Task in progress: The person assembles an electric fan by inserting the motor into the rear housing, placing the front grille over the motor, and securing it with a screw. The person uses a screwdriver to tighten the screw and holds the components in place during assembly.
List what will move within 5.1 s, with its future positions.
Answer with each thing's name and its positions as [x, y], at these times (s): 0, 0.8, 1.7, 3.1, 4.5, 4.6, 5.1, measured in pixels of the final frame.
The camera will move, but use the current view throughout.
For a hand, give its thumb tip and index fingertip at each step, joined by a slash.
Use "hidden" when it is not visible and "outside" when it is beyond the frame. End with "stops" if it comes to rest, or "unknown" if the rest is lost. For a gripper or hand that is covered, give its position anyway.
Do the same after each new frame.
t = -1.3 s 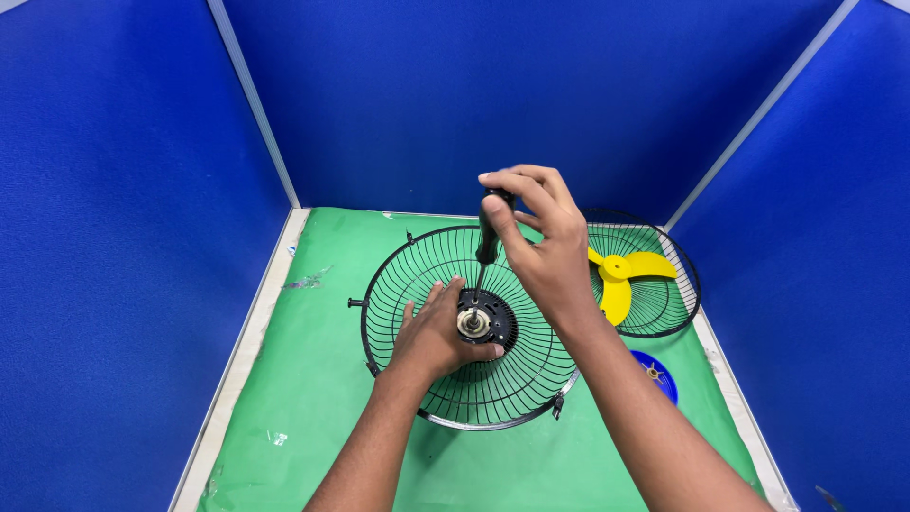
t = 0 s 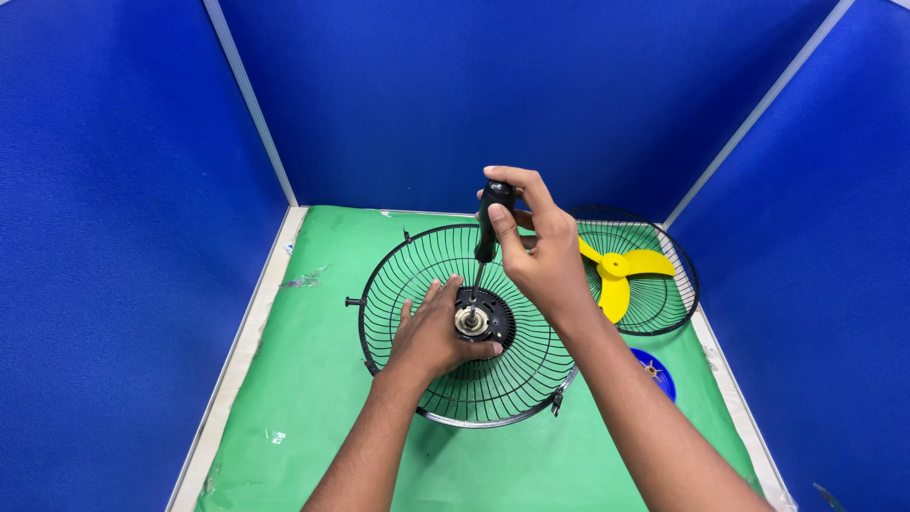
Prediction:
black-handled screwdriver: [488, 239] [494, 234] [676, 370] [617, 361] [513, 295] [512, 299] [518, 289]
left hand: [503, 361]/[452, 278] [503, 361]/[452, 280] [501, 361]/[462, 286] [468, 317]/[468, 306] [481, 355]/[449, 289] [492, 366]/[448, 284] [484, 374]/[450, 284]
right hand: [492, 206]/[491, 172] [488, 201]/[507, 168] [658, 298]/[670, 296] [602, 372]/[614, 359] [504, 327]/[508, 321] [501, 329]/[504, 324] [509, 319]/[514, 314]

